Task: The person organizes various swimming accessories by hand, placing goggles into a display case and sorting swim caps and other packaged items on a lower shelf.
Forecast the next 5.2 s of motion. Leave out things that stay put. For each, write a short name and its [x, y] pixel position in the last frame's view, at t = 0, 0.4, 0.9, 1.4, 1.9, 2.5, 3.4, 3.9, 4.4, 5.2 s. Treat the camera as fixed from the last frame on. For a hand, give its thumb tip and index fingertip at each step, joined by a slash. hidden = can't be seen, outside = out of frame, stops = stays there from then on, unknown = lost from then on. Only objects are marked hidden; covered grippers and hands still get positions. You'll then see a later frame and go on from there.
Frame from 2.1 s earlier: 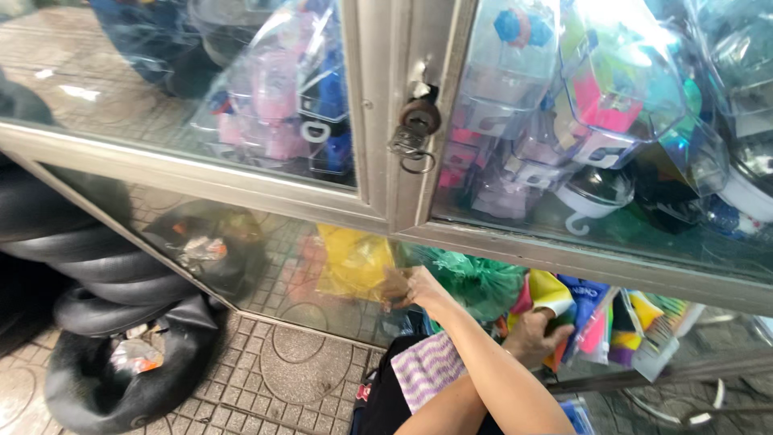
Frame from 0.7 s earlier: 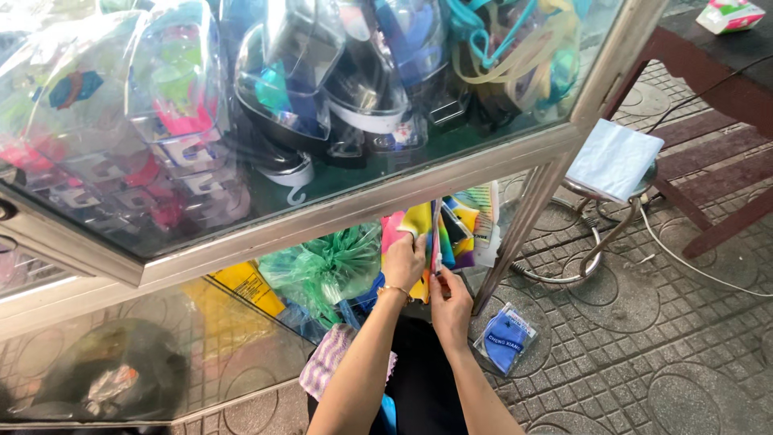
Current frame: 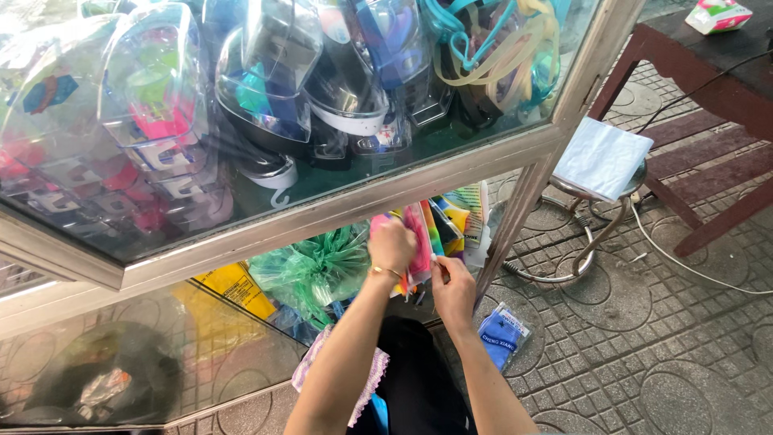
purple, pink and yellow swim cap: [455, 224] [455, 224] [455, 224] [455, 224] [419, 239] [431, 247] [402, 230] [346, 266] [351, 270] [335, 257]
clear swim cap packet: [475, 217] [475, 217] [475, 217] [475, 217] [475, 217] [475, 217] [475, 217] [475, 217] [440, 232] [373, 282]
stack of packaged swim caps: [417, 242] [409, 241] [397, 248] [385, 249] [382, 261] [376, 263] [373, 261] [385, 277] [398, 294] hidden
left hand: [406, 231]/[400, 234] [393, 224]/[384, 228] [372, 248]/[358, 239] [385, 234]/[371, 231] [387, 239]/[366, 230] [361, 243]/[351, 242] [358, 251]/[352, 251] [346, 252]/[356, 257] [368, 266]/[357, 260] [364, 266]/[355, 262]
right hand: [434, 263]/[439, 258] [408, 269]/[409, 254] [444, 245]/[458, 233] [394, 271]/[398, 264] [408, 257]/[424, 243] [460, 255]/[461, 254] [393, 234]/[396, 224] [354, 307]/[359, 295] [467, 260]/[468, 267] [380, 257]/[377, 256]

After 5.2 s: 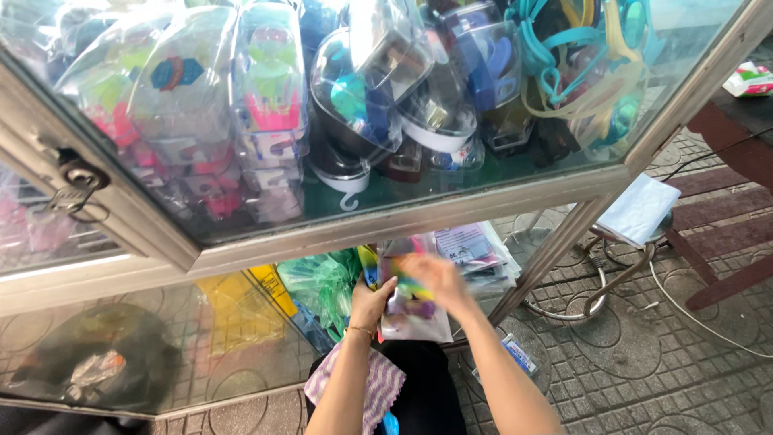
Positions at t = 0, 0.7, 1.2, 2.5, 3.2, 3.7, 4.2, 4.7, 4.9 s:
white pouch with black logo: hidden hidden hidden hidden hidden [452, 242] [442, 266] [404, 291] [399, 276]
light blue printed packet: hidden hidden hidden [417, 280] [415, 280] [412, 277] [398, 285] [382, 254] hidden
clear swim cap packet: [414, 296] [419, 279] [409, 282] [425, 307] [423, 317] [425, 319] [427, 321] hidden hidden
left hand: [394, 276]/[383, 270] [390, 272]/[380, 269] [384, 272]/[378, 267] [392, 276]/[374, 267] [393, 278]/[377, 270] [393, 275]/[377, 267] [393, 277]/[378, 266] [393, 274]/[381, 261] [390, 259]/[377, 244]
right hand: [413, 269]/[409, 268] [431, 178]/[434, 173] [472, 228]/[479, 216] [474, 176]/[476, 175] [502, 145]/[499, 139] [493, 198]/[501, 196] [496, 220]/[485, 213] [423, 273]/[425, 247] [428, 259]/[425, 233]

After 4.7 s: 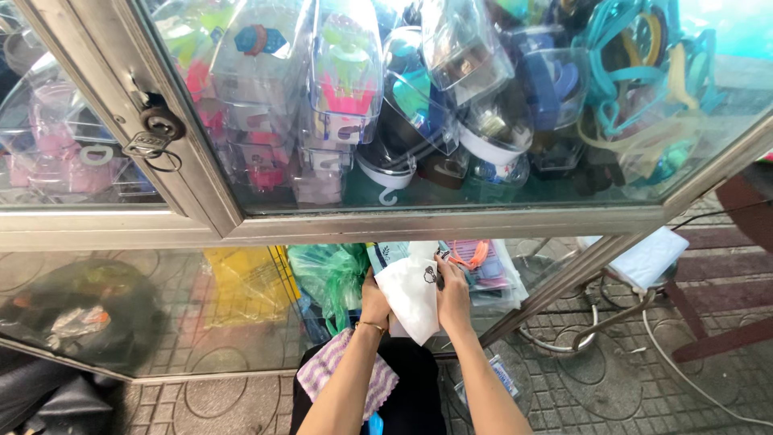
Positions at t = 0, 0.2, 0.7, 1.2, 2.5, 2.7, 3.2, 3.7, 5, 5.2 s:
pink swimming goggles: [471, 254] [471, 254] [471, 254] [483, 248] [402, 373] outside outside [137, 425] [691, 83] [704, 125]
metal-framed glass cabinet door: [441, 103] [441, 103] [441, 103] [441, 103] [441, 103] [441, 103] [499, 136] [563, 346] outside outside
white pouch with black logo: [411, 294] [409, 278] [426, 260] [435, 288] stops
left hand: [401, 276]/[390, 261] [400, 261]/[388, 243] [431, 280]/[430, 250] [426, 258]/[426, 235] [411, 395]/[411, 342] [254, 419]/[280, 366] outside/[122, 420] [116, 428]/[155, 383] [713, 14]/outside [748, 57]/outside
right hand: [432, 280]/[438, 254] [439, 266]/[440, 240] [438, 249]/[435, 241] [475, 252]/[484, 256] [423, 385]/[435, 353] outside/[324, 430] outside unknown

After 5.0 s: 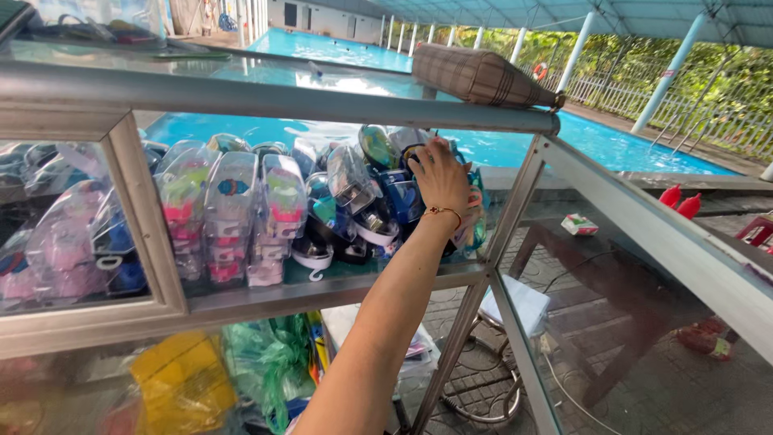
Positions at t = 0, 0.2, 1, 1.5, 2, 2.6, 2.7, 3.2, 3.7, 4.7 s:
pink swimming goggles: [471, 193] [475, 211] [442, 187] stops
metal-framed glass cabinet door: [652, 314] [652, 314] [310, 324] [329, 220] [341, 213] [342, 220] stops
white pouch with black logo: [342, 324] [342, 324] [342, 324] [342, 324] [342, 324] [356, 335] [355, 338] [346, 363] [300, 373] [158, 404]
left hand: [467, 164]/[437, 145] [477, 181]/[448, 149] [79, 412]/[80, 383] [159, 415]/[162, 389] [257, 407]/[261, 388] [334, 400]/[326, 386] [337, 397]/[329, 384] [323, 387]/[330, 379] [290, 384]/[314, 374] outside
right hand: [519, 273]/[533, 262] [503, 283]/[518, 274] [168, 411]/[169, 408] [158, 264]/[155, 259] [150, 260]/[154, 253] [392, 320]/[397, 319] [389, 318]/[388, 324] [374, 344]/[372, 339] [314, 427]/[305, 371] [176, 386]/[191, 361]

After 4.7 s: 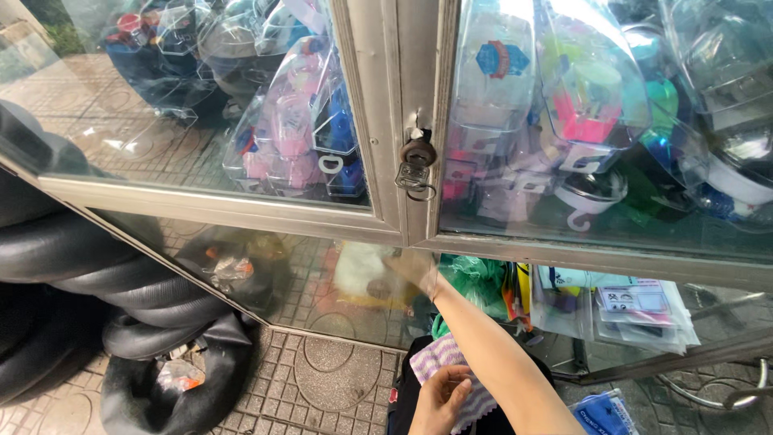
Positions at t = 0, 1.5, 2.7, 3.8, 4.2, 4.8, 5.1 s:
white pouch with black logo: [368, 272] [339, 270] [339, 270] hidden hidden hidden hidden
light blue printed packet: [574, 278] [629, 291] hidden [353, 276] stops
purple, pink and yellow swim cap: [517, 296] [517, 296] hidden [522, 282] [521, 280] [509, 291] [516, 294]
clear swim cap packet: [562, 308] [562, 308] [583, 302] [596, 311] [607, 314] outside [737, 335]
left hand: [468, 384]/[467, 373] [523, 309]/[518, 289] [533, 293]/[513, 275] [532, 291]/[512, 274] [531, 284]/[518, 277] [509, 293]/[491, 288] [529, 314]/[494, 281]
right hand: [382, 257]/[395, 237] [557, 265]/[572, 252] [504, 244]/[509, 229] [388, 264]/[386, 262] [599, 340]/[605, 343] [717, 328]/[716, 327] [636, 299]/[635, 297]

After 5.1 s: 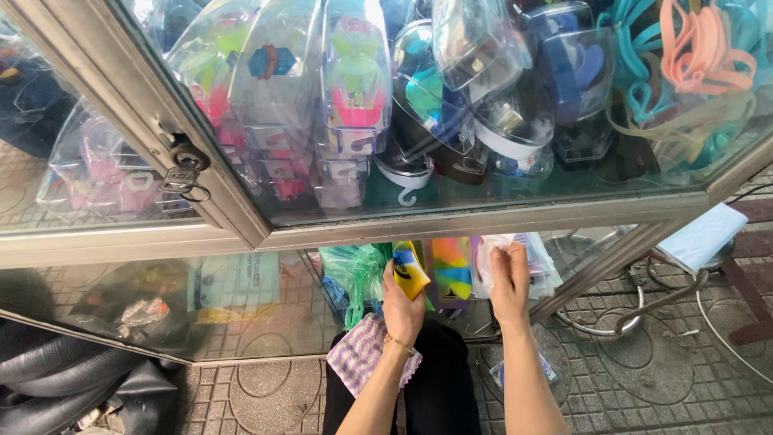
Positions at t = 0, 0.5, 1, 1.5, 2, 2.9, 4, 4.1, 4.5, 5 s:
purple, pink and yellow swim cap: [409, 271] [367, 279] [372, 279] [375, 279] [399, 285] [423, 311] [449, 312] [450, 315] [419, 321] [444, 299]
rainbow tie-dye swim cap: [451, 266] [409, 279] [413, 282] [413, 288] [488, 287] [517, 254] stops
clear swim cap packet: [501, 263] [506, 259] [470, 261] stops
left hand: [423, 286]/[390, 263] [367, 285]/[380, 287] [373, 288]/[383, 283] [374, 287]/[387, 279] [369, 279]/[366, 266] [401, 294]/[384, 269] [429, 288]/[423, 260] [429, 284]/[433, 259] [422, 281]/[439, 264] [402, 286]/[407, 295]
right hand: [500, 255]/[500, 253] [552, 263]/[547, 256] [512, 289]/[541, 280] [443, 322]/[440, 299] [524, 291]/[519, 274] [543, 247]/[543, 241] [496, 259]/[498, 254] [492, 268]/[483, 261] [464, 306]/[430, 293] [491, 293]/[491, 278]

